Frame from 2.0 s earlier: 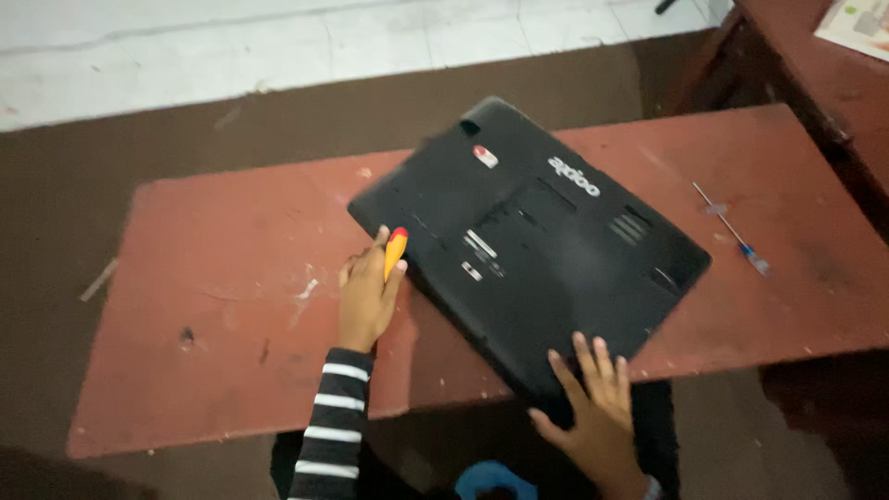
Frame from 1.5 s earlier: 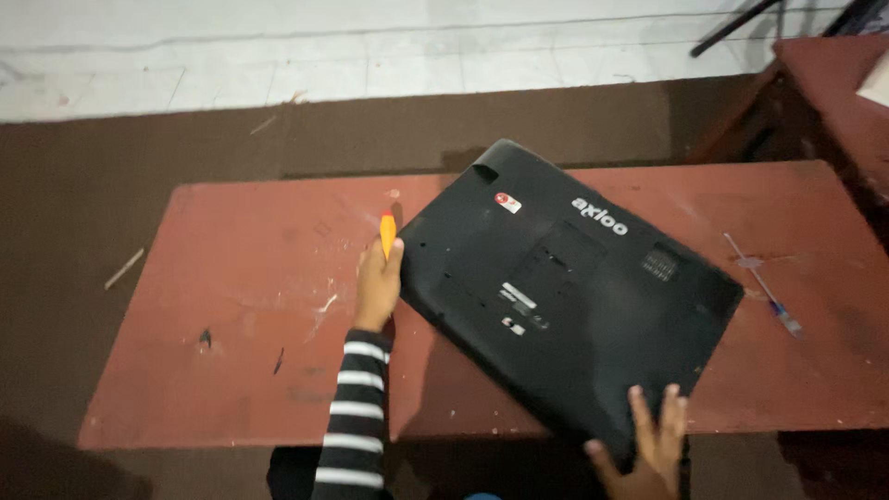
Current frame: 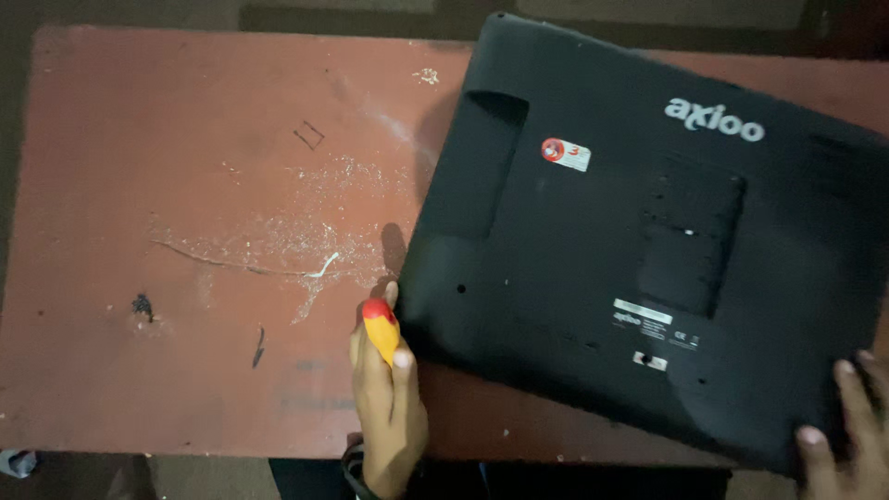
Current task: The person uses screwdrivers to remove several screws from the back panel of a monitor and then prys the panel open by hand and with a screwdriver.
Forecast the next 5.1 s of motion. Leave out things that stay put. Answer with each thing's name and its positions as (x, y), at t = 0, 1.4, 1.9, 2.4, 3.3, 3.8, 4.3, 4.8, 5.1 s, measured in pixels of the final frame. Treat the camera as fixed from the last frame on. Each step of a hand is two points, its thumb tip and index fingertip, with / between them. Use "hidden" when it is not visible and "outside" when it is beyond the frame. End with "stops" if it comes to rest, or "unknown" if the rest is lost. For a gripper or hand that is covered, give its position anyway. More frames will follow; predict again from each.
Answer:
black Axioo monitor: (660, 243) (730, 368) (673, 292) (705, 332) (730, 362) (726, 367) (733, 372) (735, 373) (750, 387)
yellow screwdriver with red cap: (385, 340) outside outside stops
long blue-handled screwdriver: outside outside outside outside outside outside outside (752, 479) (740, 457)
left hand: (396, 354)/(383, 294) outside/(859, 423) outside/(777, 456) (705, 481)/(736, 420) (727, 493)/(743, 429) (728, 499)/(744, 434) outside/(747, 438) outside/(752, 440) outside/(766, 462)
right hand: (802, 422)/(842, 362) outside (867, 126)/(865, 76) outside outside outside outside outside/(762, 476) (724, 474)/(746, 455)

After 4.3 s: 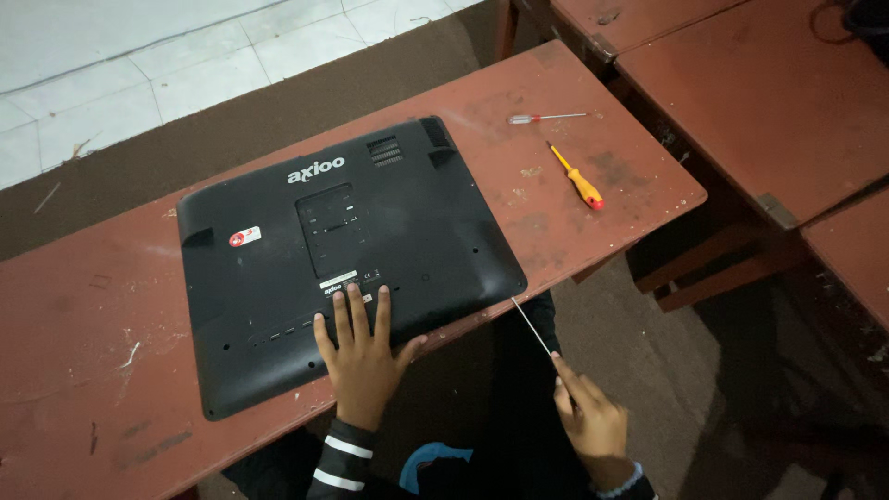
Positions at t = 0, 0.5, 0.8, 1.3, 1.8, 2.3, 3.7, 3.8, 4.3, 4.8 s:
black Axioo monitor: (344, 258) (344, 258) (344, 258) (347, 256) (340, 256) (338, 259) (359, 259) (362, 258) (363, 261) (368, 266)
long blue-handled screwdriver: (549, 353) (530, 341) (522, 333) (521, 331) (488, 377) (477, 368) (499, 355) (499, 356) (502, 341) (497, 343)
left hand: (427, 338)/(382, 289) (427, 338)/(383, 288) (425, 336)/(387, 293) (425, 336)/(397, 326) (415, 330)/(392, 336) (421, 333)/(392, 337) (327, 378)/(261, 352) (344, 385)/(274, 350) (425, 365)/(381, 288) (474, 324)/(446, 287)
right hand: (562, 382)/(555, 357) (527, 362)/(530, 334) (515, 350)/(519, 328) (521, 358)/(525, 333) (503, 409)/(499, 381) (483, 393)/(480, 362) (500, 368)/(503, 342) (500, 376)/(505, 346) (499, 363)/(505, 341) (494, 360)/(499, 342)

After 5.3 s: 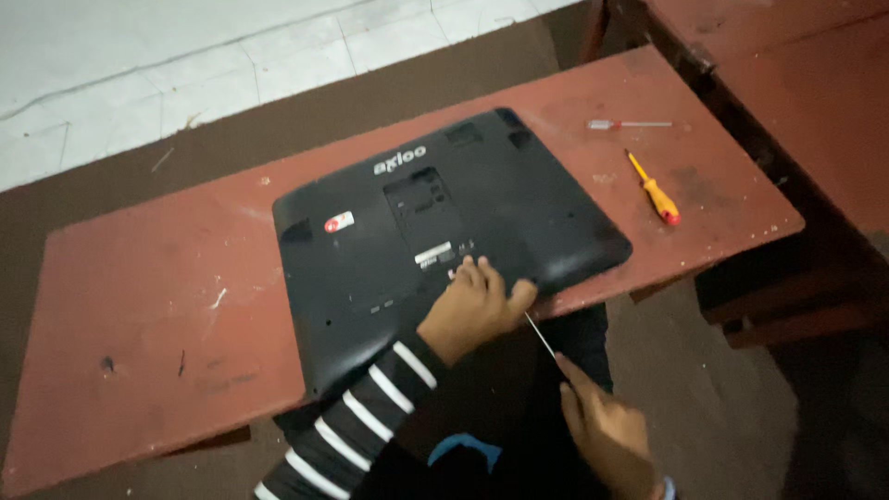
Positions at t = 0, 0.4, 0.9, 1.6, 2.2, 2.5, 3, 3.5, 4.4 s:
black Axioo monitor: (433, 239) (432, 223) (438, 216) (435, 214) (443, 210) (443, 209) (439, 206) (442, 214) (433, 219)
long blue-handled screwdriver: (556, 357) (568, 329) (511, 360) hidden hidden hidden hidden hidden (593, 273)
left hand: (509, 281)/(511, 288) (513, 265)/(533, 243) (518, 266)/(546, 223) (507, 248)/(532, 247) (513, 239)/(538, 244) (522, 241)/(541, 243) (530, 246)/(546, 245) (542, 282)/(542, 276) (533, 291)/(531, 281)
right hand: (563, 398)/(561, 356) (584, 371)/(576, 327) (529, 407)/(515, 360) (471, 349)/(471, 318) (448, 381)/(443, 343) (447, 361)/(448, 336) (460, 363)/(455, 346) (451, 379)/(444, 358) (587, 257)/(571, 263)

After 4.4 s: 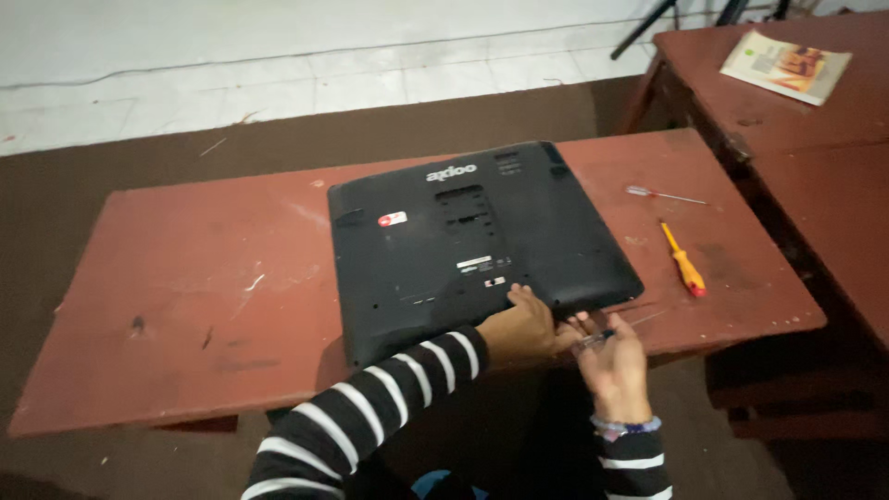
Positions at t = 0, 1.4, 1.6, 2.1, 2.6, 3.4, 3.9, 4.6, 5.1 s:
black Axioo monitor: (472, 250) (513, 286) (514, 252) (520, 201) (491, 167) (455, 162) (472, 156) (474, 161) (426, 123)
long blue-handled screwdriver: (615, 331) (778, 306) (776, 250) (750, 194) (530, 164) (365, 190) (323, 216) (409, 253) (467, 207)
left hand: (561, 335)/(560, 326) (365, 406)/(363, 402) (346, 352)/(349, 348) (289, 275)/(279, 279) (282, 247)/(273, 248) (272, 246)/(262, 243) (290, 239)/(270, 234) (284, 232)/(260, 223) (301, 258)/(292, 259)
right hand: (613, 314)/(594, 317) (771, 280)/(765, 274) (771, 237)/(784, 257) (754, 159)/(708, 145) (573, 218)/(555, 201) (397, 129)/(419, 154) (361, 238)/(397, 217) (460, 299)/(423, 231) (556, 245)/(463, 184)

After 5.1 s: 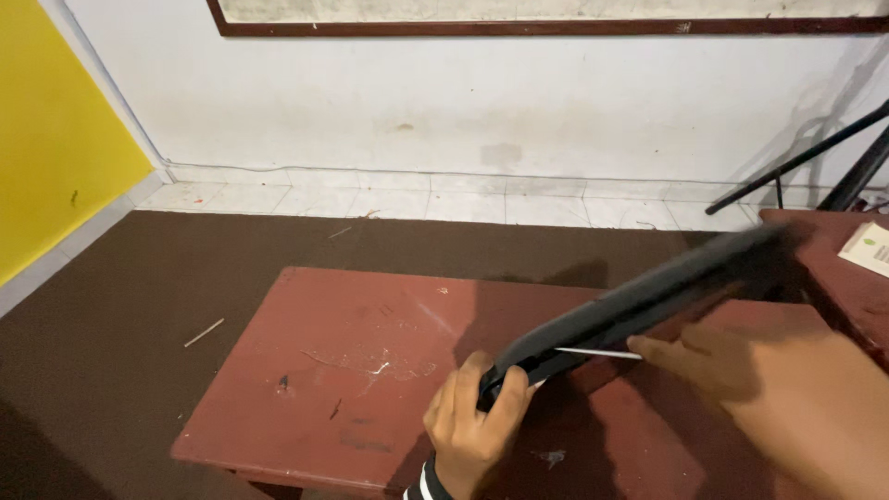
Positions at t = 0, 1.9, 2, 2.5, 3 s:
black Axioo monitor: (639, 306) (562, 402) (572, 403) (692, 362) (697, 344)
long blue-handled screwdriver: (628, 356) outside outside (737, 490) outside
left hand: (529, 378)/(514, 375) (589, 422)/(588, 426) (599, 432)/(591, 436) (723, 442)/(705, 452) (748, 438)/(713, 453)
right hand: (711, 407)/(628, 337) outside outside outside/(689, 490) outside/(686, 499)

